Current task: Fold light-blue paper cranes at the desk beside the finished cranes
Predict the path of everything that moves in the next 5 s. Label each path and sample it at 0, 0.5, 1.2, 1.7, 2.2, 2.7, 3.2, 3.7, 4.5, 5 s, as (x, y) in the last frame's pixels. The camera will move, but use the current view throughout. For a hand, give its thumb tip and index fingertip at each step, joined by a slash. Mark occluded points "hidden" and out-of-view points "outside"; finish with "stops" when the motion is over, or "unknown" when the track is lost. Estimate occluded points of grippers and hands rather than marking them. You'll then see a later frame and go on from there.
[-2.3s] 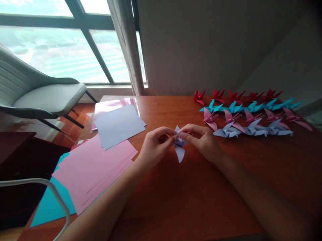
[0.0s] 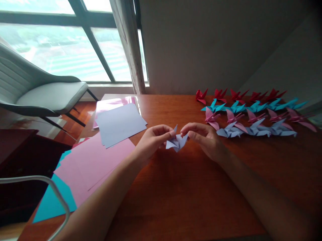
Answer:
light-blue paper crane: (177, 143) (179, 136) (178, 137) (176, 134) (177, 134) (179, 138) (180, 139) (178, 144) (181, 162) (181, 162)
left hand: (178, 132)/(175, 137) (162, 120)/(163, 124) (178, 135)/(180, 135) (176, 138)/(179, 136) (177, 137)/(179, 135) (179, 138)/(180, 139) (179, 138)/(179, 138) (181, 140)/(182, 139) (186, 151)/(184, 154) (187, 151)/(185, 154)
right hand: (187, 133)/(183, 134) (185, 132)/(186, 130) (183, 136)/(182, 134) (183, 136)/(184, 137) (183, 136)/(182, 135) (182, 137)/(181, 137) (183, 137)/(181, 137) (185, 140)/(181, 137) (187, 153)/(187, 149) (188, 152)/(188, 148)

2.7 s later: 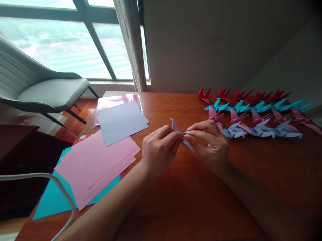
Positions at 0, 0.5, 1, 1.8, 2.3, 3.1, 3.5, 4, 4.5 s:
light-blue paper crane: (182, 137) (183, 138) (181, 143) (184, 162) (184, 162) (185, 162) (185, 163) (186, 163) (186, 165)
left hand: (182, 137)/(183, 138) (182, 137)/(182, 137) (184, 139)/(185, 139) (189, 151)/(187, 153) (190, 151)/(188, 154) (191, 153)/(188, 154) (190, 151)/(186, 155) (192, 153)/(189, 155) (194, 157)/(190, 159)
right hand: (186, 136)/(184, 136) (186, 136)/(185, 136) (189, 139)/(184, 136) (191, 153)/(191, 149) (192, 151)/(192, 148) (191, 150)/(192, 149) (192, 152)/(193, 149) (191, 152)/(192, 149) (191, 155)/(190, 153)

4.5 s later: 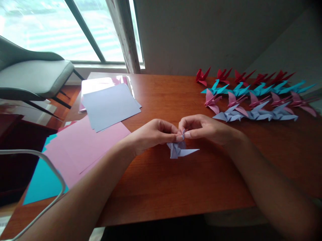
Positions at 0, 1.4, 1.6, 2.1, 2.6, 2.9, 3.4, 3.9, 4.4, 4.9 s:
light-blue paper crane: (179, 149) (178, 127) (181, 125) (184, 125) (187, 129) (182, 123) (181, 117) (184, 122) (185, 123) (181, 123)
left hand: (187, 140)/(182, 143) (183, 119)/(177, 120) (183, 120)/(178, 119) (185, 119)/(182, 118) (184, 119)/(181, 117) (179, 116)/(178, 114) (179, 112)/(176, 121) (180, 115)/(177, 122) (180, 115)/(176, 122) (180, 117)/(177, 117)
right hand: (184, 138)/(182, 137) (177, 123)/(179, 121) (178, 118)/(180, 120) (183, 116)/(183, 120) (184, 120)/(183, 124) (181, 117)/(182, 120) (183, 117)/(179, 119) (183, 119)/(183, 122) (182, 120)/(183, 122) (182, 117)/(183, 121)

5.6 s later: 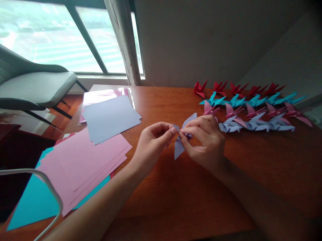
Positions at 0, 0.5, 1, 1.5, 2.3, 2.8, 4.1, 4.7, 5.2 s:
left hand: (179, 129)/(176, 135) (178, 130)/(174, 136) (177, 130)/(174, 133) (180, 132)/(174, 134) (179, 134)/(176, 134) (180, 134)/(175, 134) (176, 136)/(174, 135) (174, 133)/(173, 134) (172, 132)/(172, 135)
right hand: (181, 132)/(183, 136) (181, 132)/(182, 135) (182, 132)/(181, 135) (181, 133)/(180, 136) (181, 133)/(178, 134) (180, 134)/(177, 134) (180, 135)/(175, 135) stops

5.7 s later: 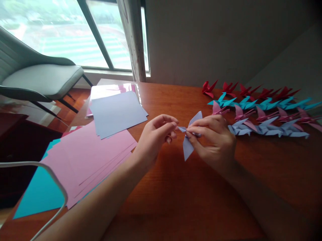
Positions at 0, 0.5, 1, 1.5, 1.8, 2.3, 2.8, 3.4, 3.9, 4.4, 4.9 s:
light-blue paper crane: (189, 135) (193, 134) (192, 134) (192, 136) (194, 136) (194, 139) (194, 138) (194, 138) (194, 140) stops
left hand: (180, 125)/(179, 125) (189, 130)/(186, 122) (189, 126)/(185, 133) (184, 130)/(187, 131) (186, 131)/(188, 130) (191, 132)/(188, 132) (193, 131)/(186, 128) (190, 129)/(184, 138) (190, 132)/(183, 141) (192, 135)/(184, 143) (191, 136)/(185, 144)

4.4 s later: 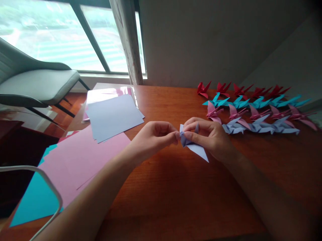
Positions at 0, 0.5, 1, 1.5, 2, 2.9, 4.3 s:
left hand: (186, 136)/(179, 143) (185, 137)/(180, 144) (186, 134)/(181, 144) (186, 137)/(180, 143) (186, 132)/(182, 136) (185, 135)/(180, 137) (186, 135)/(179, 136)

